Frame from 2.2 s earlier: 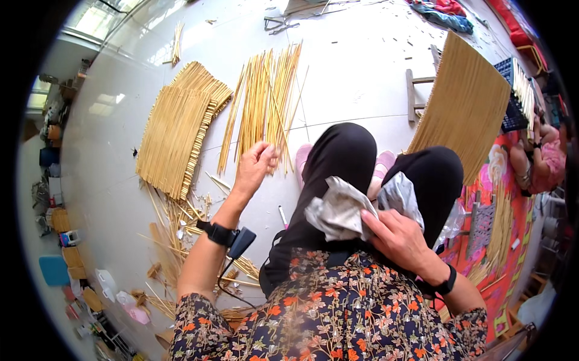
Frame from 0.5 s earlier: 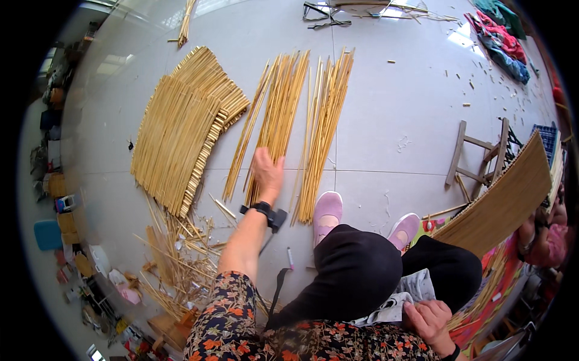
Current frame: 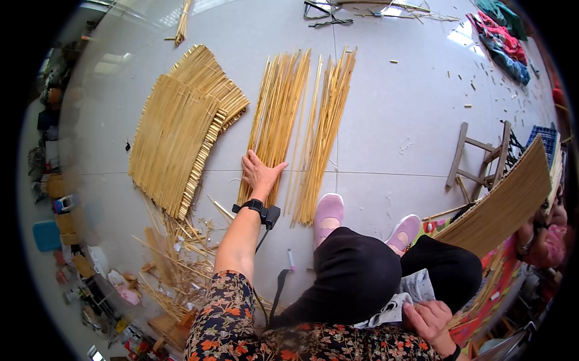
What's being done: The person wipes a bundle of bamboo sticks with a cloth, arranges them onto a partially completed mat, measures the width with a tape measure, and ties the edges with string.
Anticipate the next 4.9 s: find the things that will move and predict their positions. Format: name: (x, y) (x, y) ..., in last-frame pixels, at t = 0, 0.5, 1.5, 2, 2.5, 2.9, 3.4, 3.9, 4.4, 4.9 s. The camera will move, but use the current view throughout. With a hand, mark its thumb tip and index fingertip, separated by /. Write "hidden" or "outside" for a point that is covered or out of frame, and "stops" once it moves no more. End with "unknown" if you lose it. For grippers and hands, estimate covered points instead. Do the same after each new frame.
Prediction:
grey cloth: (394, 303) (393, 305) (446, 306) outside hidden hidden (439, 296) (456, 254) (458, 247) (477, 226)
bundle of bamboo sticks: (275, 122) (271, 121) (263, 229) (350, 324) (384, 314) (399, 282) (440, 273) (447, 227) stops
left hand: (285, 165)/(249, 151) (262, 171)/(252, 161) (272, 281)/(281, 263) (346, 352)/(351, 331) (382, 336)/(386, 324) (414, 304)/(415, 295) (428, 305)/(431, 295) (436, 260)/(435, 252) (454, 252)/(444, 247) (446, 259)/(441, 251)
right hand: (413, 314)/(408, 305) (409, 314)/(405, 306) (468, 313)/(466, 298) unknown

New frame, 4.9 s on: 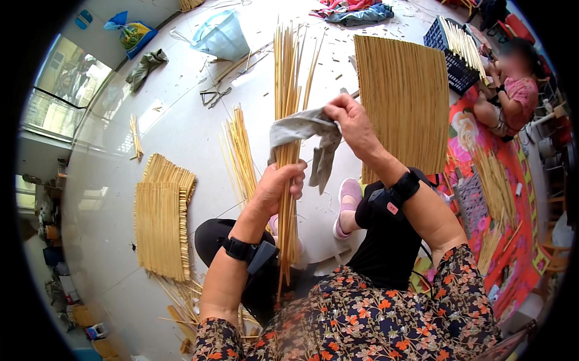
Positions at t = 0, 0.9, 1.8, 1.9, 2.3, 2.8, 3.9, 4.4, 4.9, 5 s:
grey cloth: (303, 129) (293, 141) (294, 135) (314, 111) (279, 145) (277, 164) (239, 175) (313, 105) (220, 193) (237, 183)
bundle of bamboo sticks: (288, 149) (302, 146) (267, 252) (261, 261) (195, 228) (276, 189) (269, 189) (243, 238) (247, 164) (262, 169)
left hand: (302, 165)/(303, 166) (314, 162)/(312, 168) (266, 309)/(259, 309) (254, 331)/(249, 330) (215, 234)/(210, 243) (282, 196)/(274, 193) (269, 207)/(284, 219) (244, 299)/(244, 302) (274, 193)/(275, 188) (281, 187)/(280, 179)
right hand: (325, 109)/(324, 113) (288, 148)/(286, 148) (297, 111)/(300, 113) (328, 87)/(328, 90) (284, 118)/(264, 125) (270, 138)/(273, 141) (255, 139)/(249, 143) (322, 90)/(319, 95) (237, 179)/(236, 152) (246, 167)/(246, 143)

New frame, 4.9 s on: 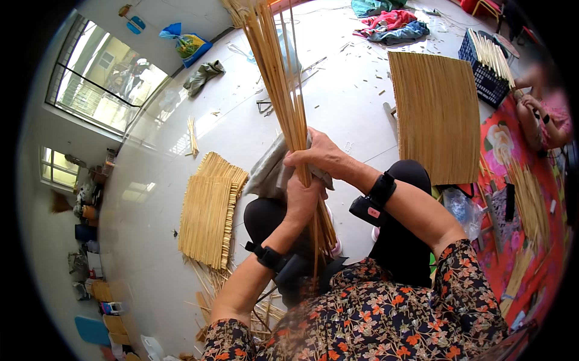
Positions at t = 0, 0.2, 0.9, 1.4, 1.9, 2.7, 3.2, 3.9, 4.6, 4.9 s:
grey cloth: (274, 169) (289, 160) (296, 161) (306, 161) (336, 119) (286, 179) (305, 169) (285, 159) (340, 132) (379, 88)
bundle of bamboo sticks: (299, 149) (310, 153) (272, 193) (260, 224) (237, 212) (274, 180) (290, 194) (281, 193) (311, 219) (266, 236)
left hand: (319, 176)/(320, 172) (324, 170)/(324, 165) (266, 211)/(255, 186) (239, 251)/(233, 246) (252, 228)/(250, 225) (286, 197)/(287, 195) (302, 208)/(299, 207) (295, 200)/(292, 204) (314, 239)/(306, 234) (268, 283)/(264, 282)
right hand: (290, 157)/(290, 139) (297, 147)/(299, 131) (283, 179)/(279, 176) (310, 160)/(309, 157) (334, 103)/(330, 99) (295, 186)/(295, 177) (320, 136)/(319, 144) (309, 145)/(314, 132) (333, 121)/(335, 118) (385, 88)/(389, 86)

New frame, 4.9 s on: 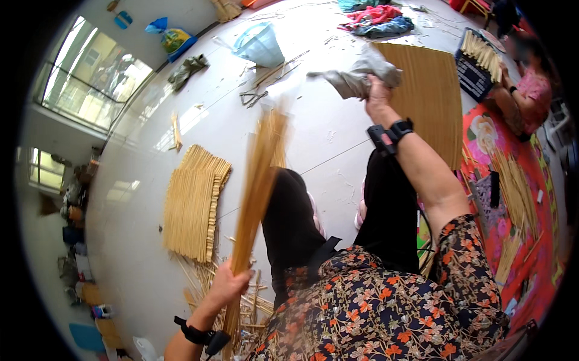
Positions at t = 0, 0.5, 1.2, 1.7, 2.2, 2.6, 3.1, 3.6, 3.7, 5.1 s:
grey cloth: (360, 76) (284, 140) (329, 82) (314, 97) (293, 104) (291, 132) (312, 101) (298, 119) (296, 119) (296, 168)
bundle of bamboo sticks: (249, 221) (271, 148) (228, 174) (277, 169) (201, 190) (276, 145) (215, 174) (281, 95) (273, 96) (283, 185)
left hand: (253, 269)/(249, 268) (276, 151)/(269, 149) (242, 203)/(243, 200) (283, 180)/(286, 193) (222, 211)/(220, 220) (271, 161)/(265, 156) (230, 222)/(226, 224) (300, 149)/(301, 135) (307, 148)/(308, 134) (257, 248)/(247, 229)
right hand: (366, 76)/(370, 74) (274, 127)/(268, 123) (340, 66)/(321, 77) (300, 88)/(296, 89) (307, 80)/(288, 91) (285, 109)/(289, 110) (307, 84)/(301, 89) (271, 132)/(270, 114) (273, 130)/(274, 114) (264, 203)/(267, 201)

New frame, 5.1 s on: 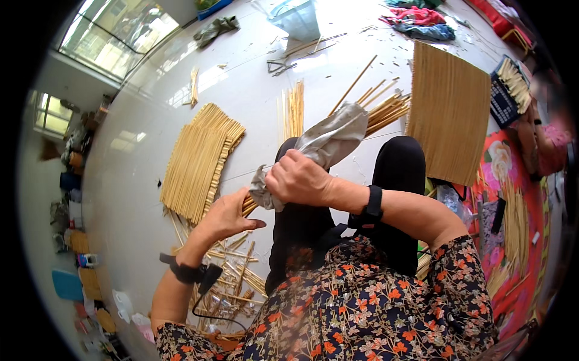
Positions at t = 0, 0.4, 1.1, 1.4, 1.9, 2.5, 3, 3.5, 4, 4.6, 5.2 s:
grey cloth: (317, 146) (312, 142) (368, 98) (335, 123) (334, 118) (379, 118) (355, 100) stops
bundle of bamboo sticks: (303, 162) (297, 162) (233, 191) (230, 157) (277, 175) (231, 176) (248, 149) (251, 160) (253, 152) stops
loose bunch of bamboo sticks: (293, 113) (293, 113) (293, 113) (293, 113) (293, 113) (293, 113) (293, 113) (293, 113) (293, 113) (286, 108) (287, 100)
left hand: (263, 223)/(255, 201) (273, 219)/(273, 207) (203, 236)/(198, 231) (244, 208)/(243, 207) (266, 233)/(264, 233) (235, 203)/(239, 213) (261, 180)/(259, 182) (258, 192)/(250, 190) (268, 179)/(258, 172) (288, 171)/(286, 174) (296, 167)/(292, 168)
right hand: (280, 178)/(283, 176) (280, 180)/(284, 176) (368, 100)/(369, 93) (331, 110)/(320, 111) (323, 92)/(322, 92) (363, 85)/(369, 95) (364, 121)/(368, 114) (353, 159)/(347, 146) (348, 157)/(344, 145) (354, 157)/(352, 146) (354, 156)/(351, 143)

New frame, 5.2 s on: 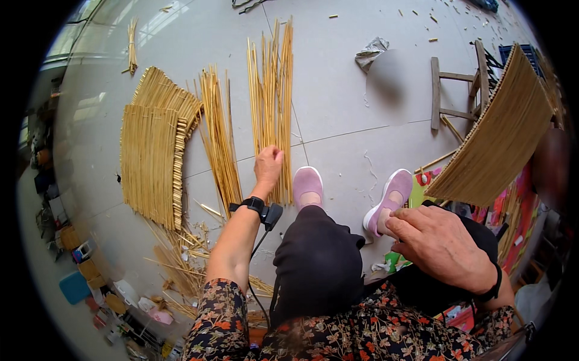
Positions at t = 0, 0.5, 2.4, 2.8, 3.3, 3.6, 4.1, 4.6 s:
left hand: (282, 154)/(276, 155) (276, 156)/(273, 158) (271, 155)/(271, 159) (270, 154)/(269, 161) (263, 155)/(262, 158) (255, 156)/(254, 159) (258, 157)/(255, 159) (268, 156)/(264, 159)
right hand: (399, 248)/(400, 230) (399, 244)/(399, 226) (399, 237)/(399, 221) (398, 235)/(399, 221) (399, 233)/(401, 221) (397, 232)/(399, 220) (396, 236)/(397, 221) (399, 238)/(398, 222)

